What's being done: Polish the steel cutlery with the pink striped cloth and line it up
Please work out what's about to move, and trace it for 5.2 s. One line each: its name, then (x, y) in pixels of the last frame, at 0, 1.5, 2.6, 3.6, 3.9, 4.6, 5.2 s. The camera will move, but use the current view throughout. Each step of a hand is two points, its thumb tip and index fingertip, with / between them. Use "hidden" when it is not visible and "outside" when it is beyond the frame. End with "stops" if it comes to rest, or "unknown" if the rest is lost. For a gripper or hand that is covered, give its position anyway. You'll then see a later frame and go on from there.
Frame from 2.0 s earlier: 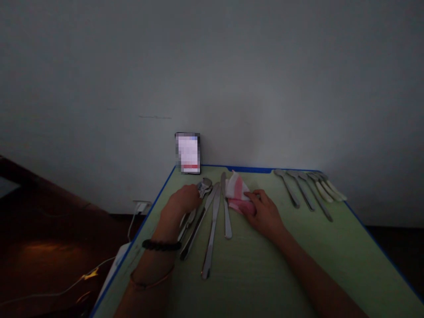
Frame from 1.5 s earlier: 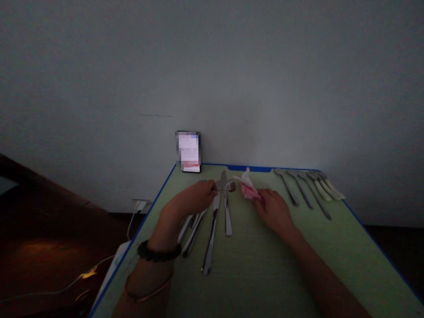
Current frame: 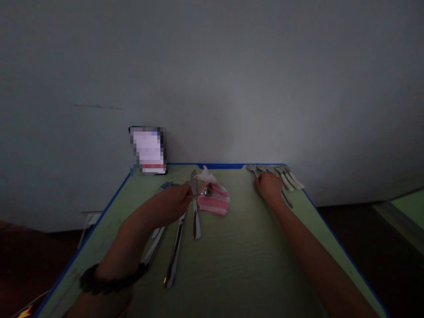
pink and white striped cloth: (215, 196) (230, 165) (221, 155) (229, 160) (222, 157) (228, 198) hidden
steel spoon: (193, 196) (190, 179) (207, 178) (204, 175) (211, 180) (220, 180) (228, 180)
left hand: (192, 197)/(191, 201) (190, 183)/(190, 188) (207, 186)/(208, 191) (204, 180)/(204, 187) (210, 186)/(209, 194) (211, 207)/(209, 217) (226, 188)/(221, 201)
right hand: (258, 178)/(261, 180) (241, 161)/(238, 163) (231, 154)/(224, 166) (242, 150)/(227, 148) (222, 162)/(219, 164) (233, 207)/(234, 215) unknown

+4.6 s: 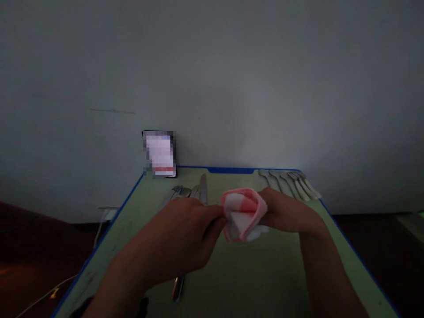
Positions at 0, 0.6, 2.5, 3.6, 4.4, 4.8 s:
pink and white striped cloth: (243, 214) hidden (262, 165) (268, 164) (252, 171) (261, 173)
steel spoon: (234, 192) (243, 192) (245, 192) (245, 191) (243, 198) (254, 160)
left hand: (225, 223)/(222, 232) (242, 202)/(236, 215) (245, 202)/(240, 215) (241, 201)/(230, 216) (234, 211)/(233, 227) (213, 179)/(211, 193)

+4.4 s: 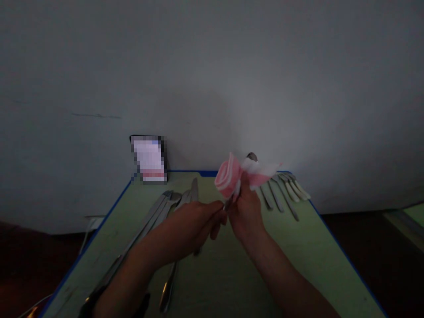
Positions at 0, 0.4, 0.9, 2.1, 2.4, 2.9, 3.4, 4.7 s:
pink and white striped cloth: (238, 175) (247, 177) (239, 229) (236, 233) (226, 235) (231, 236) (235, 238) (229, 220)
steel spoon: (229, 202) (240, 165) hidden (208, 205) (204, 206) hidden hidden (208, 217)
left hand: (220, 216)/(220, 231) (198, 185)/(197, 198) (213, 205)/(210, 215) (221, 208)/(206, 215) (218, 207)/(200, 226) (214, 212)/(199, 244) unknown
right hand: (245, 171)/(237, 182) (244, 175)/(238, 178) (240, 226)/(238, 232) (225, 233)/(226, 233) (215, 233)/(220, 237) (216, 243)/(230, 244) (227, 236)/(242, 241) (222, 222)/(233, 226)

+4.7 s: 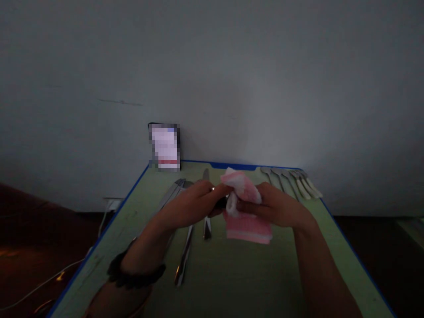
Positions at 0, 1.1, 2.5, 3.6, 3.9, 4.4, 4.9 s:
pink and white striped cloth: (245, 208) (244, 186) (269, 221) (252, 236) (247, 236) (268, 226) (258, 236)
steel spoon: (225, 203) (226, 187) (238, 193) hidden hidden (236, 196) (230, 203)
left hand: (230, 191)/(225, 208) (219, 188)/(217, 192) (223, 196)/(216, 191) (241, 201)/(229, 211) (236, 197)/(220, 214) (227, 190)/(207, 209) (239, 203)/(220, 214)
right hand: (239, 208)/(248, 214) (257, 198)/(238, 176) (256, 194)/(256, 207) (238, 209)/(245, 216) (234, 206)/(234, 214) (251, 202)/(258, 212) (239, 208)/(249, 217)

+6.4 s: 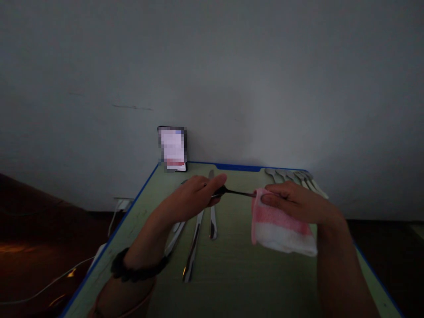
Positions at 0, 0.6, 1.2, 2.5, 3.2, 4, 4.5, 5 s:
pink and white striped cloth: (280, 226) (251, 233) (263, 207) hidden (251, 165) (258, 166) (263, 162) (262, 166)
steel spoon: (245, 193) (243, 181) (241, 169) (232, 178) (238, 187) (244, 186) (248, 185) (248, 184)
left hand: (221, 182)/(212, 204) (237, 199)/(237, 198) (224, 169)/(228, 174) (229, 186)/(227, 200) (233, 188)/(236, 203) (247, 191)/(246, 202) stops
right hand: (263, 200)/(274, 210) (238, 203)/(245, 211) (256, 183)/(262, 197) unknown

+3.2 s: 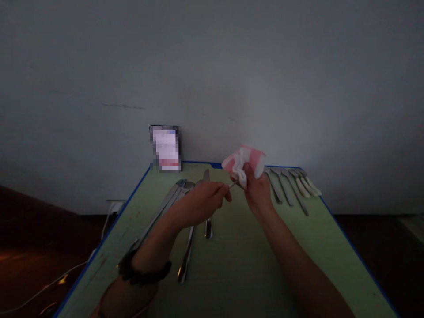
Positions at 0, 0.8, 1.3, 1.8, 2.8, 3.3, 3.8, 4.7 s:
pink and white striped cloth: (244, 163) (251, 165) (256, 160) (255, 165) (249, 165) (235, 196) (235, 196) (231, 188)
steel spoon: (231, 185) (237, 185) (240, 184) (241, 183) (217, 169) (240, 175) (281, 168) (262, 182)
left hand: (226, 187)/(230, 202) (240, 190)/(239, 201) (239, 188)/(236, 204) (241, 188)/(239, 201) (213, 173)/(210, 188) (235, 186)/(238, 192) (238, 191)/(236, 198) (231, 203)/(236, 195)
right hand: (247, 165)/(241, 171) (256, 168)/(242, 172) (261, 163)/(250, 175) (252, 166)/(247, 165) (255, 164)/(244, 168) (244, 176)/(234, 178) (281, 165)/(275, 168) (260, 185)/(262, 184)

